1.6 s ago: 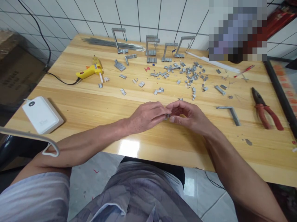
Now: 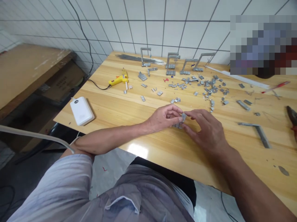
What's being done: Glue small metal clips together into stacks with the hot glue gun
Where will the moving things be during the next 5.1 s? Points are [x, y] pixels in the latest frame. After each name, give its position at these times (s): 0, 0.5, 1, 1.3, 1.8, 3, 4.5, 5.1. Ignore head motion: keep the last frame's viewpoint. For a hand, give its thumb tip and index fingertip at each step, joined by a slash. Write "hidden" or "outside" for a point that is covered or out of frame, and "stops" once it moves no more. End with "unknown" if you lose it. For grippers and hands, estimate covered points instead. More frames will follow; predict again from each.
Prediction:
yellow hot glue gun: [119, 80] [120, 79] [120, 79] [121, 78] [146, 68] [170, 114] [174, 120] [174, 120]
small gray metal clip: [183, 117] [190, 112] [192, 109] [194, 108] [201, 105] [201, 110] [198, 110] [198, 110]
left hand: [186, 120]/[182, 114] [131, 59]/[134, 69] [128, 76]/[121, 77] [125, 84]/[119, 79] [144, 79]/[140, 78] [175, 118]/[172, 117] [178, 124]/[177, 120] [177, 123]/[177, 120]
right hand: [183, 123]/[182, 113] [190, 115]/[190, 108] [192, 114]/[191, 106] [194, 113]/[193, 105] [201, 109]/[197, 102] [207, 112]/[196, 108] [203, 111]/[192, 110] [203, 111]/[191, 110]

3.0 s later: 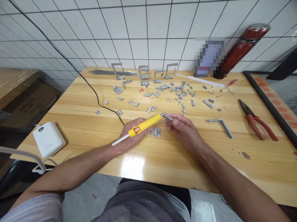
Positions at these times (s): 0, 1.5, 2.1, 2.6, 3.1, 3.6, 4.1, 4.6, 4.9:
yellow hot glue gun: [145, 125] [149, 130] stops
left hand: [151, 128]/[149, 127] [154, 134]/[153, 130] stops

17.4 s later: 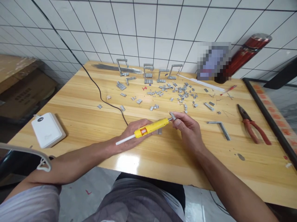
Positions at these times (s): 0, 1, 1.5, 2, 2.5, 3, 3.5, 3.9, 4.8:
yellow hot glue gun: [151, 128] [150, 126] [150, 125] [150, 126] [150, 124] [150, 124] [148, 119] [146, 118] [147, 121]
small gray metal clip: [173, 116] [174, 116] [174, 115] [174, 116] [172, 117] [172, 117] [172, 116] [171, 118] [170, 122]
left hand: [155, 131]/[153, 129] [154, 129]/[150, 130] [154, 129]/[151, 129] [154, 130]/[150, 130] [154, 128]/[150, 128] [154, 129]/[151, 128] [153, 124]/[147, 125] [152, 122]/[147, 121] [153, 125]/[147, 126]
right hand: [173, 120]/[170, 114] [174, 120]/[171, 115] [175, 119]/[171, 115] [174, 120]/[171, 114] [172, 122]/[170, 115] [172, 121]/[170, 115] [172, 120]/[170, 113] [172, 123]/[170, 115] [171, 126]/[169, 118]

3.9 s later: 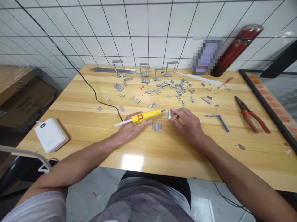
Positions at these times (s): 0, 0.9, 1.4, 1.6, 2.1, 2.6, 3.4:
left hand: [152, 120]/[147, 120] [153, 122]/[147, 124] [153, 122]/[147, 122] [153, 122]/[147, 122] [152, 122]/[147, 120] [152, 122]/[146, 123] [152, 125]/[143, 125]

